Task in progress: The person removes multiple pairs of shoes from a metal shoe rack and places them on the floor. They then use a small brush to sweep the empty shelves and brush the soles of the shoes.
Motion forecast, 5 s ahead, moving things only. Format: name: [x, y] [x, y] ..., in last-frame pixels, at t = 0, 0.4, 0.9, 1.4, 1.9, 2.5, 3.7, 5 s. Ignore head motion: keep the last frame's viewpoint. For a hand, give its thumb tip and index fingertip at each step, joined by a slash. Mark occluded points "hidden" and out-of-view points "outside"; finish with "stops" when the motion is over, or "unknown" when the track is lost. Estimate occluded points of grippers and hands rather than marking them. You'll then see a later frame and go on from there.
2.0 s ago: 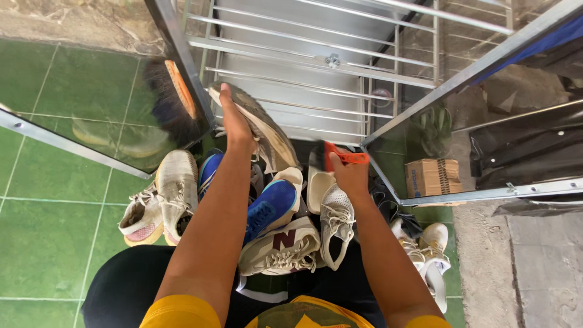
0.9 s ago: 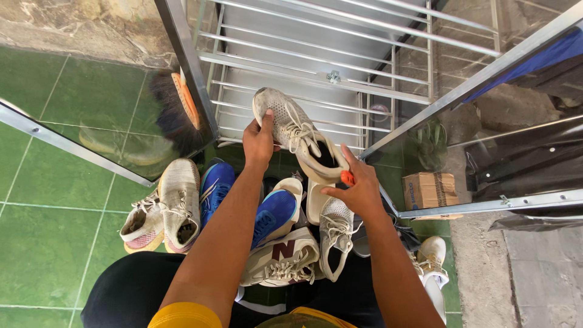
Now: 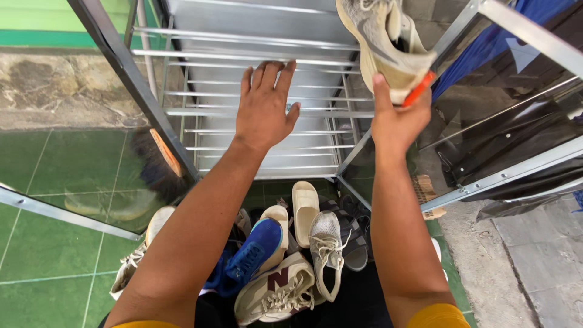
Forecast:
grey mesh sneaker: [383, 38] outside [374, 3] [373, 5] [358, 47] stops
grey mesh sneaker: [326, 252] [326, 252] [326, 252] [326, 252] [326, 252] [326, 252] [312, 171] [288, 175]
small orange-handled brush: [419, 89] [418, 18] [407, 11] [399, 3] [398, 66] [335, 211] [374, 146] [396, 157]
left hand: [299, 106]/[292, 64] [280, 119]/[266, 73] [280, 124]/[268, 77] [282, 126]/[269, 81] [285, 144]/[275, 101] [296, 214]/[291, 188] [291, 162]/[302, 175] [261, 163]/[279, 171]
right hand: [378, 79]/[408, 68] [380, 21]/[414, 24] [386, 35]/outside [393, 26]/outside [373, 89]/[397, 65] [328, 226]/[337, 222] [378, 154]/[376, 141] [374, 164]/[381, 149]

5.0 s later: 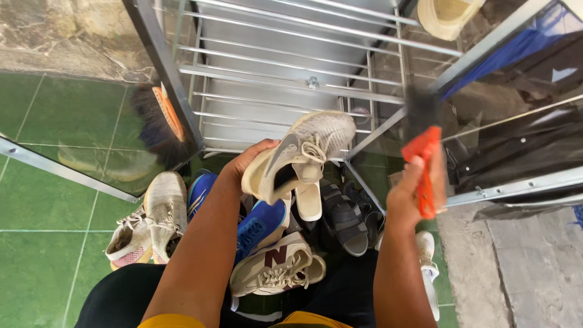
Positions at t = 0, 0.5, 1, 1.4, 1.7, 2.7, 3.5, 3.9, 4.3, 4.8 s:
grey mesh sneaker: [299, 155] [288, 139] [284, 147] [292, 148] [300, 149] [322, 150] [277, 136] [263, 129] [281, 128] [321, 131]
small orange-handled brush: [424, 150] [392, 147] [370, 158] [346, 169] [340, 192] [442, 141] [349, 155] [317, 204] [338, 190] [381, 205]
left hand: [277, 139]/[292, 150] [265, 137]/[288, 143] [270, 143]/[283, 141] [274, 138]/[292, 149] [282, 144]/[294, 151] [300, 161]/[306, 146] [258, 113]/[293, 126] [258, 113]/[287, 122] [271, 115]/[294, 122] [300, 109]/[322, 115]
right hand: [399, 155]/[409, 140] [382, 162]/[385, 149] [377, 163]/[378, 151] [365, 179]/[369, 163] [362, 186]/[359, 169] [442, 148]/[447, 136] [365, 163]/[359, 146] [331, 200]/[323, 186] [354, 185]/[348, 169] [371, 194]/[365, 184]

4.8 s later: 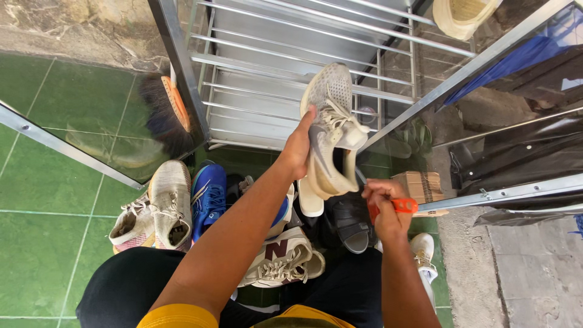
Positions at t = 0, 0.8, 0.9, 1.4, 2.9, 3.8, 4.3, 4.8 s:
grey mesh sneaker: [332, 129] [367, 106] [368, 105] [365, 103] hidden hidden hidden hidden
small orange-handled brush: [387, 207] [396, 180] [397, 179] [390, 183] [458, 42] [300, 209] [340, 180] [368, 166]
blue sneaker with orange sole: [281, 211] [281, 211] [281, 211] [281, 211] [281, 211] [264, 226] [291, 192] [322, 157]
left hand: [310, 108]/[331, 114] [352, 138]/[351, 106] [354, 138]/[352, 105] [349, 135]/[350, 104] [306, 161]/[299, 109] [261, 188]/[261, 149] [290, 179]/[275, 162] [292, 168]/[291, 133]
right hand: [377, 196]/[372, 185] [387, 163]/[387, 160] [387, 162]/[387, 160] [364, 177]/[381, 156] [418, 33]/[452, 19] [282, 213]/[289, 205] [322, 172]/[323, 176] [367, 139]/[358, 157]

